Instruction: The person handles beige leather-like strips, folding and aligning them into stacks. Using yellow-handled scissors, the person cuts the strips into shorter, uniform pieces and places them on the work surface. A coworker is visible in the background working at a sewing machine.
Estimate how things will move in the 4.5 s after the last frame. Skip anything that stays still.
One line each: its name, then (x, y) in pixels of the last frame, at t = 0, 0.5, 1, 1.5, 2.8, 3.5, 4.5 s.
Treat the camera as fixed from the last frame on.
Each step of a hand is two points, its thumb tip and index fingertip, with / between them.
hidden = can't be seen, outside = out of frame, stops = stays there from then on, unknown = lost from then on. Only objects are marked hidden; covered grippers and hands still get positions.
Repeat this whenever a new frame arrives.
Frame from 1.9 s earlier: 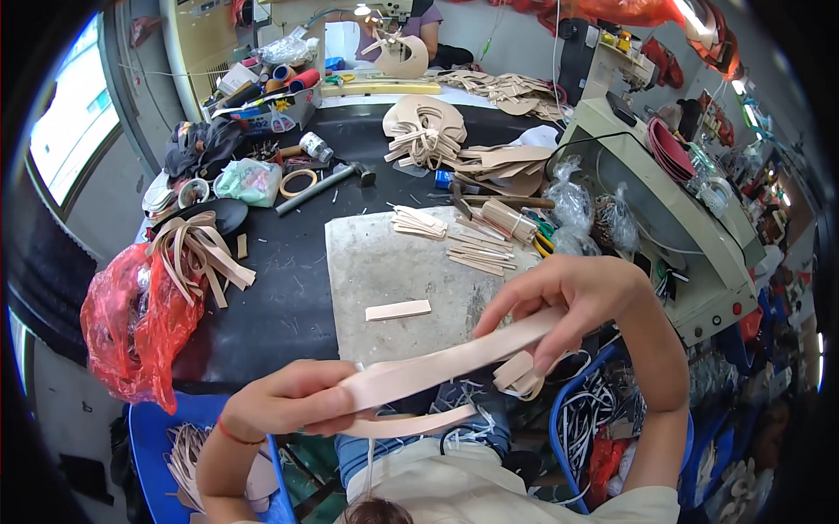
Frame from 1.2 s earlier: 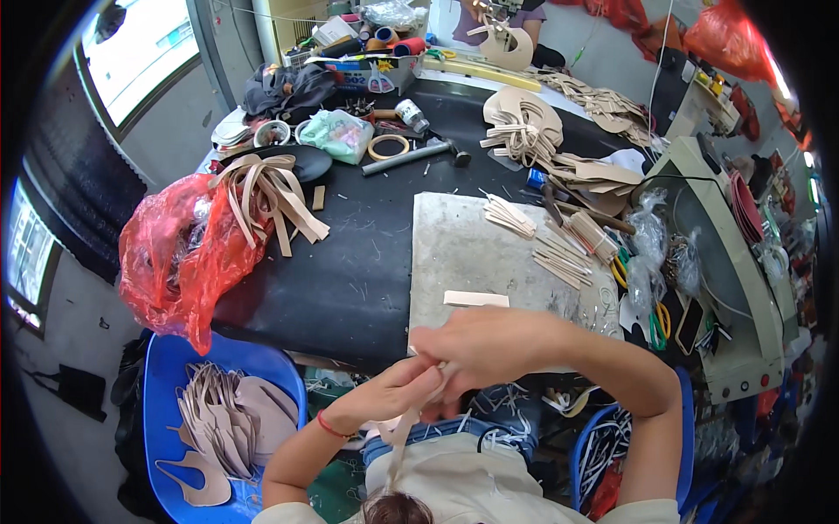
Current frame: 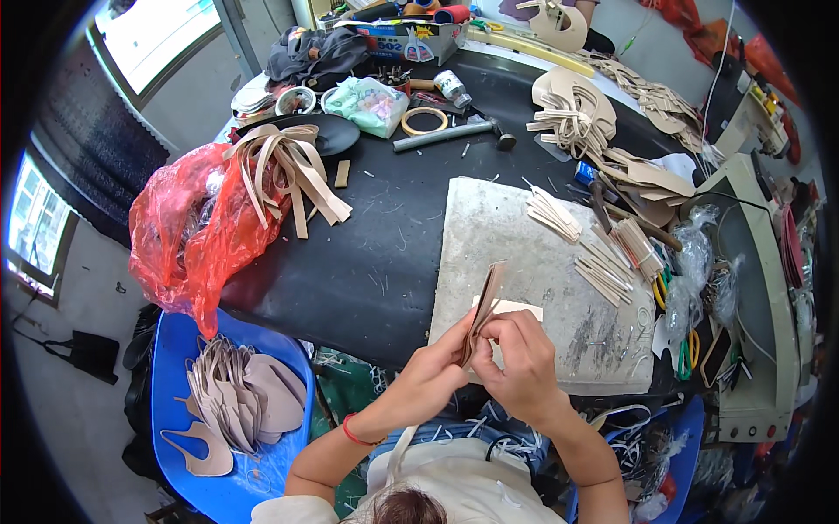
bundle of long beige strips: (482, 314) (464, 302) (473, 309) (482, 301) (416, 301) (435, 318) (423, 330)
left hand: (467, 360)/(477, 309) (462, 345)/(479, 322) (434, 333)/(447, 304) (454, 351)/(442, 301) (409, 329)/(427, 323) (416, 355)/(432, 302) (420, 359)/(421, 304)
right hand: (482, 340)/(490, 335) (476, 338)/(482, 329) (467, 357)/(467, 348) (471, 350)/(477, 342) (426, 320)/(425, 303) (455, 320)/(450, 315) (441, 320)/(438, 318)

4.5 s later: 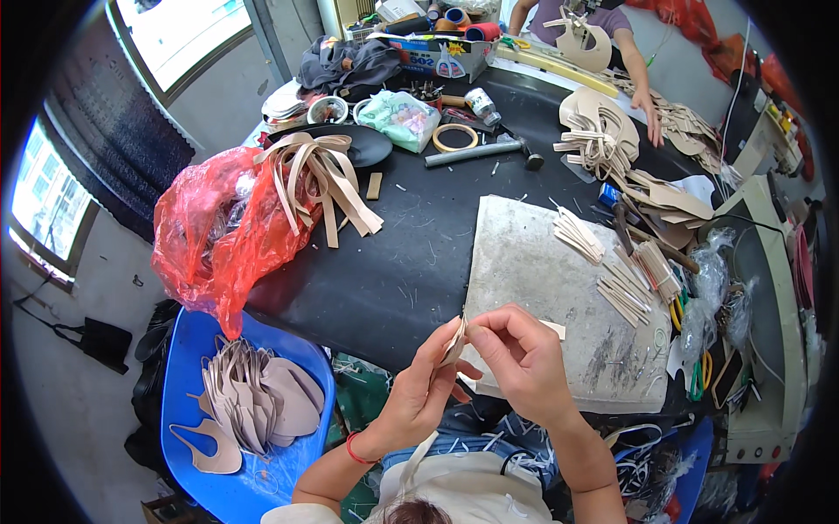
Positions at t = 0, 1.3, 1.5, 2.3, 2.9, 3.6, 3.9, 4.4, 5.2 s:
bundle of long beige strips: (455, 343) (442, 345) (452, 341) (450, 330) (410, 333) (203, 288) (162, 321) (303, 493) (470, 387)
left hand: (449, 372)/(454, 318) (442, 349)/(456, 331) (446, 345)/(451, 329) (444, 335)/(458, 316) (382, 268)/(405, 266) (98, 188)/(105, 185) unknown
right hand: (474, 334)/(471, 332) (458, 352)/(462, 343) (459, 352)/(462, 342) (456, 344)/(465, 338) (421, 403)/(428, 395) unknown

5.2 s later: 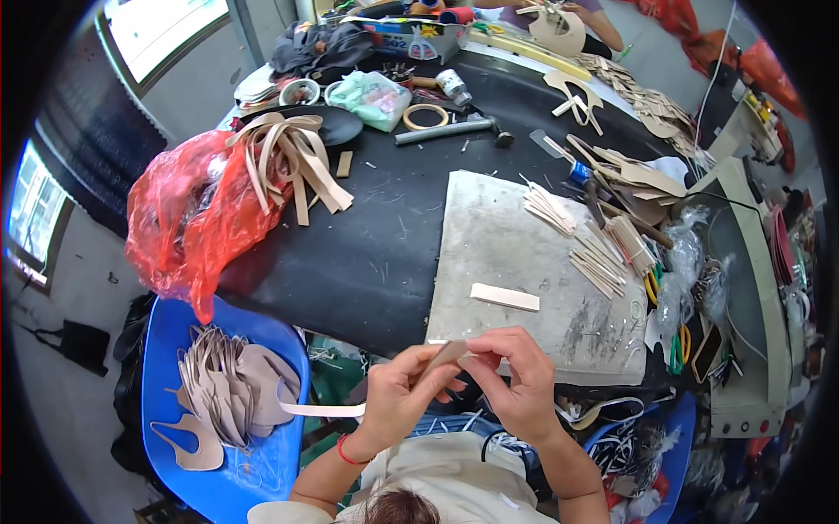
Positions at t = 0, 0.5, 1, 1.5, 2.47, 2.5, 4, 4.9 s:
bundle of long beige strips: (446, 358) (457, 357) (455, 354) (456, 358) (461, 355) (461, 355) (432, 361) (304, 503)
left hand: (446, 368)/(450, 347) (462, 375)/(465, 348) (457, 370)/(467, 348) (453, 367)/(467, 352) (454, 364)/(469, 356) (454, 364)/(469, 358) (410, 319)/(437, 320) (71, 396)/(72, 365)
right hand: (467, 365)/(469, 342) (471, 362)/(477, 344) (471, 359)/(471, 341) (466, 364)/(472, 349) (473, 365)/(471, 355) (472, 368)/(470, 357) (473, 379)/(489, 377) (760, 270)/(761, 251)

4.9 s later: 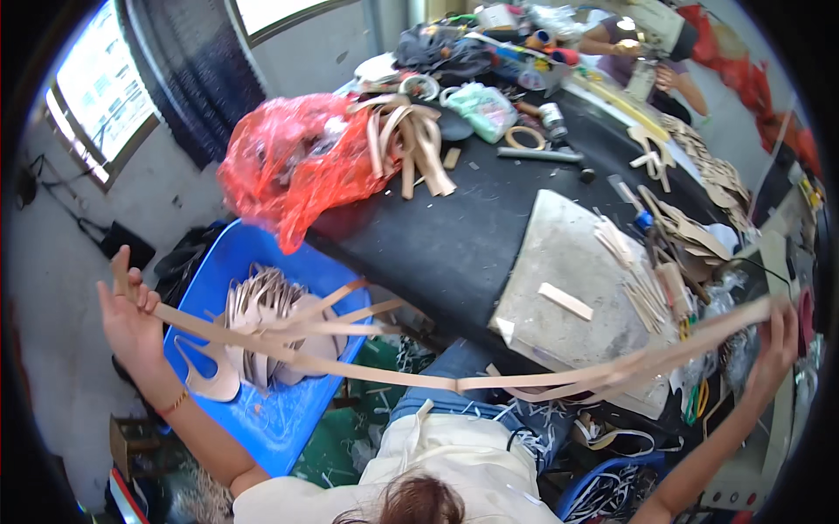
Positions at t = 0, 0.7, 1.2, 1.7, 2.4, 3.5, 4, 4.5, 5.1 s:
bundle of long beige strips: (393, 376) (585, 291) (575, 295) (569, 264) (539, 270) (538, 277) (373, 261) (304, 330) (464, 294)
single long beige strip: hidden hidden hidden hidden hidden hidden (576, 386) (509, 325) hidden
left hand: (112, 279)/(125, 253) (589, 300)/(579, 273) (587, 303)/(601, 304) (567, 271)/(589, 275) (531, 308)/(555, 265) (536, 308)/(552, 287) (295, 148)/(326, 154) (160, 231)/(180, 190) (461, 311)/(459, 309)
right hand: (773, 310)/(776, 295) (611, 276)/(600, 252) (603, 282)/(605, 245) (584, 274)/(600, 237) (558, 285)/(568, 248) (558, 282)/(569, 263) (696, 389)/(707, 368) (518, 355)/(532, 332) (685, 409)/(701, 387)

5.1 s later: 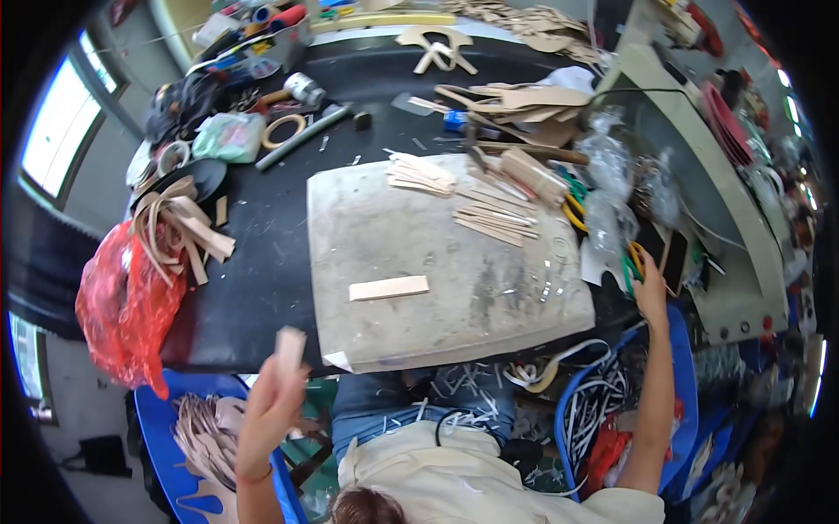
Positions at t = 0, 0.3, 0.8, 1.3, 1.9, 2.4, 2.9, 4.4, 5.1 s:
bundle of long beige strips: (290, 351) (346, 283) (322, 371) (371, 376) (423, 351) (473, 333) (464, 339) (325, 328) (341, 391)
yellow and green handled scissors: (632, 262) (650, 281) (678, 294) (661, 285) (636, 320) (646, 305) (651, 262) (626, 256) (412, 424)
crumpled clear plastic bag: (608, 225) (608, 225) (644, 250) (644, 240) (615, 275) (641, 253) stops
short flat beige strip piece: (388, 287) (387, 293) (380, 322) stops
left hand: (295, 371)/(297, 366) (363, 306)/(344, 299) (319, 375)/(328, 386) (370, 387)/(375, 396) (441, 375)/(431, 355) (492, 347)/(486, 336) (488, 348)/(484, 338) (345, 347)/(337, 342) (334, 401)/(346, 404)
right hand: (638, 281)/(643, 251) (647, 297)/(662, 260) (664, 292)/(680, 270) (649, 293)/(673, 258) (622, 313)/(645, 288) (618, 312)/(638, 290) (582, 281)/(585, 252) (638, 286)/(635, 239) (407, 459)/(396, 394)

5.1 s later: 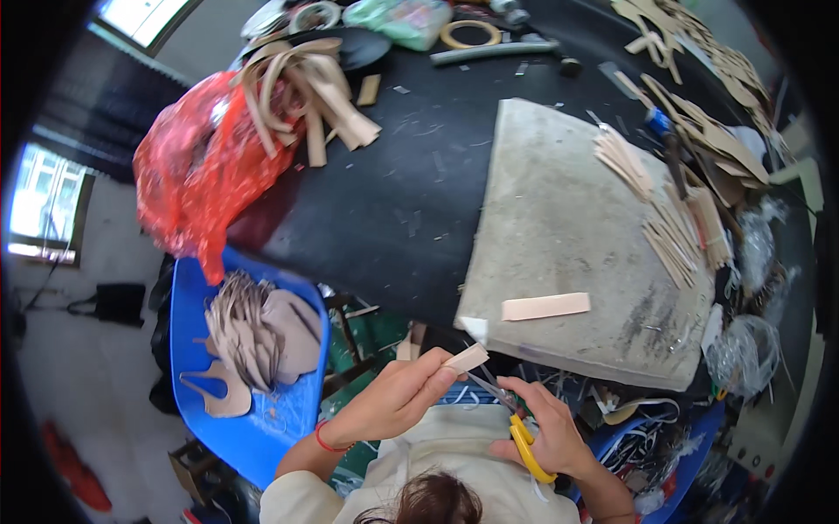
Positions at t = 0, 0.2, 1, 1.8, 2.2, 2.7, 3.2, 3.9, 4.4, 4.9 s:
bundle of long beige strips: (463, 360) (427, 375) (514, 375) (519, 326) (513, 340) (499, 334) (510, 383) (520, 331) (514, 343) (485, 336)
yellow and green handled scissors: (515, 422) (477, 413) (598, 355) (541, 429) (522, 391) (515, 386) (582, 364) (596, 425) (540, 391) (542, 390)
left hand: (453, 371)/(458, 374) (416, 384)/(417, 389) (475, 395)/(478, 383) (507, 333)/(495, 346) (513, 346)/(500, 353) (503, 335)/(490, 347) (523, 392)/(522, 359) (512, 342)/(504, 360) (523, 348)/(512, 368) (482, 329)/(486, 343)
right hand: (487, 452)/(508, 380) (454, 446)/(460, 374) (545, 374)/(577, 325) (514, 460)/(529, 409) (494, 416)/(508, 365) (489, 403)/(493, 377) (541, 386)/(566, 335) (554, 453)/(587, 381) (514, 422)/(522, 376) (521, 412)/(521, 380)

